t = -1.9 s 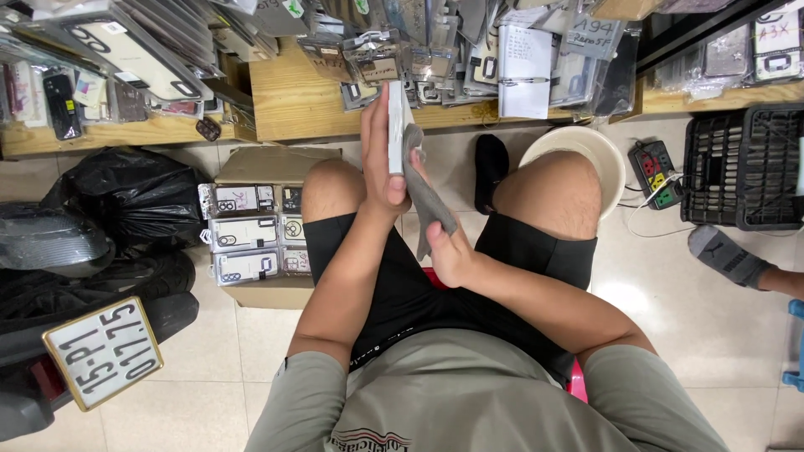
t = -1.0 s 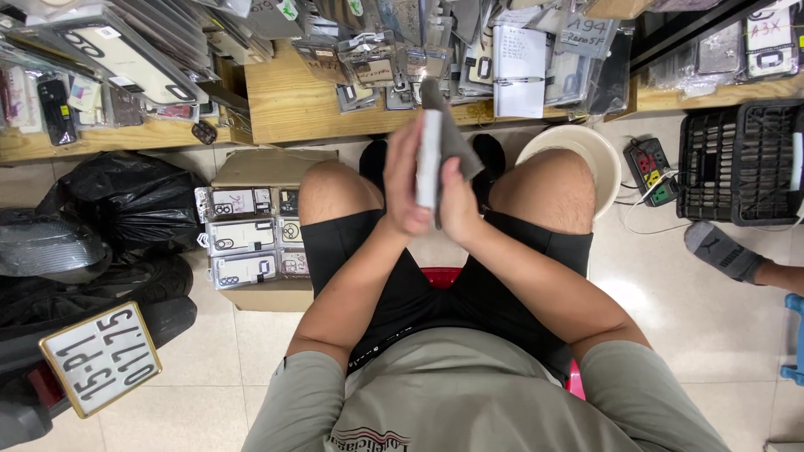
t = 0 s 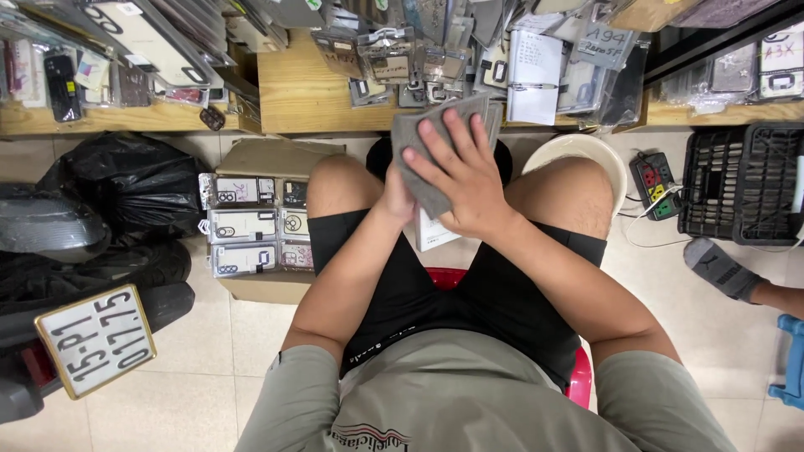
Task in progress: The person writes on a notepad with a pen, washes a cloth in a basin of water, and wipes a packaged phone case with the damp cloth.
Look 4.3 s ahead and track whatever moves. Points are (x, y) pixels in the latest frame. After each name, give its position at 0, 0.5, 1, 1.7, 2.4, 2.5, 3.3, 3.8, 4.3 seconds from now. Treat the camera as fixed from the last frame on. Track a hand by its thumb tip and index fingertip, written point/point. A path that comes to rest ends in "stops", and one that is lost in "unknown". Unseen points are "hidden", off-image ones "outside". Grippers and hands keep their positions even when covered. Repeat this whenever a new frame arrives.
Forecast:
white packaged phone case: (450, 173) (403, 146) (387, 137) (403, 145) (428, 170) (435, 181) (407, 141) (407, 136) (379, 132)
gray cloth: (433, 151) (418, 223) (505, 158) (439, 182) (522, 141) (493, 137) (465, 195) (480, 165) (479, 172)
left hand: (371, 109)/(421, 92) (347, 102)/(414, 84) (326, 99)/(388, 83) (358, 94)/(397, 80) (406, 113)/(444, 121) (424, 117)/(455, 123) (378, 108)/(405, 111) (357, 115)/(399, 100) (324, 117)/(357, 104)
right hand: (421, 206)/(402, 151) (427, 273)/(392, 234) (550, 160)/(526, 137) (437, 213)/(424, 179) (533, 167)/(525, 120) (496, 187)/(486, 117) (491, 219)/(445, 163) (517, 161)/(504, 137) (534, 154)/(491, 133)

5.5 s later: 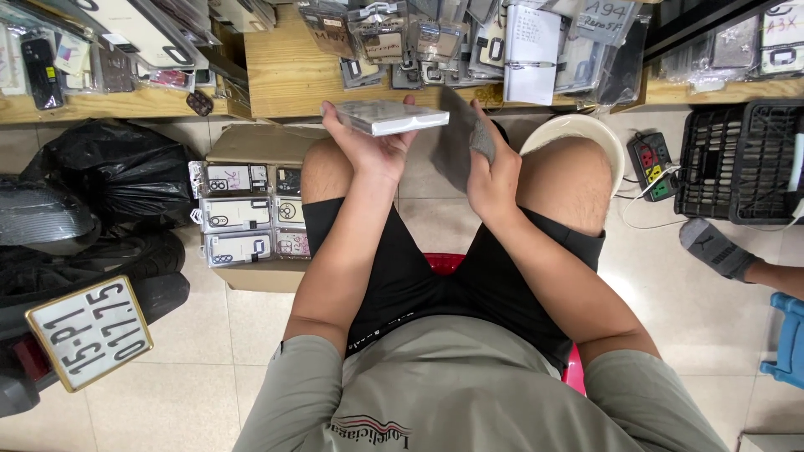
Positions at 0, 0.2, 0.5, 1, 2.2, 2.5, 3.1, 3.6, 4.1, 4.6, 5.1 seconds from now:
white packaged phone case: (389, 117) (395, 118) (378, 126) (374, 120) (384, 129) (389, 128) (367, 109) (362, 119) (404, 146) (369, 126) (415, 165)
gray cloth: (461, 141) (472, 132) (431, 158) (460, 152) (434, 142) (430, 142) (476, 139) (461, 163) (477, 141) (461, 156) (474, 146)
left hand: (323, 102)/(367, 107) (324, 97)/(366, 107) (333, 100)/(367, 103) (301, 106)/(340, 105) (355, 108)/(386, 109) (342, 103)/(368, 121) (318, 100)/(314, 106) (357, 136)/(276, 122) (400, 183)/(319, 127) (402, 167)/(302, 129) (389, 180)/(331, 104)
right hand: (481, 150)/(477, 107) (472, 177)/(475, 113) (427, 207)/(417, 131) (474, 127)/(469, 124) (416, 186)/(434, 126) (425, 201)/(428, 127) (517, 137)/(489, 137) (499, 146)/(469, 146) (507, 123)/(474, 119) (502, 133)/(457, 122) (501, 129)/(472, 118)

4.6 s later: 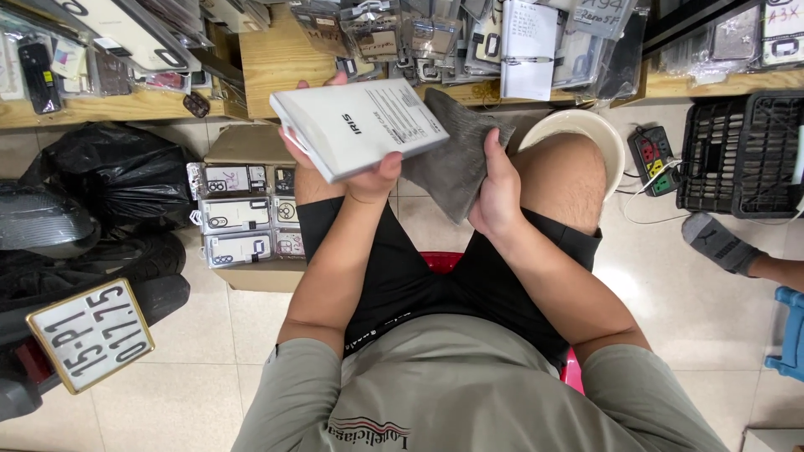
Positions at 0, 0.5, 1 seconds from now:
white packaged phone case: (359, 124) (407, 164) (378, 117)
gray cloth: (455, 153) (469, 142) (479, 126)
left hand: (394, 166)/(291, 129) (380, 179)/(320, 103) (305, 102)/(348, 92)
right hand: (495, 129)/(450, 118) (496, 124)/(467, 114) (511, 108)/(495, 102)

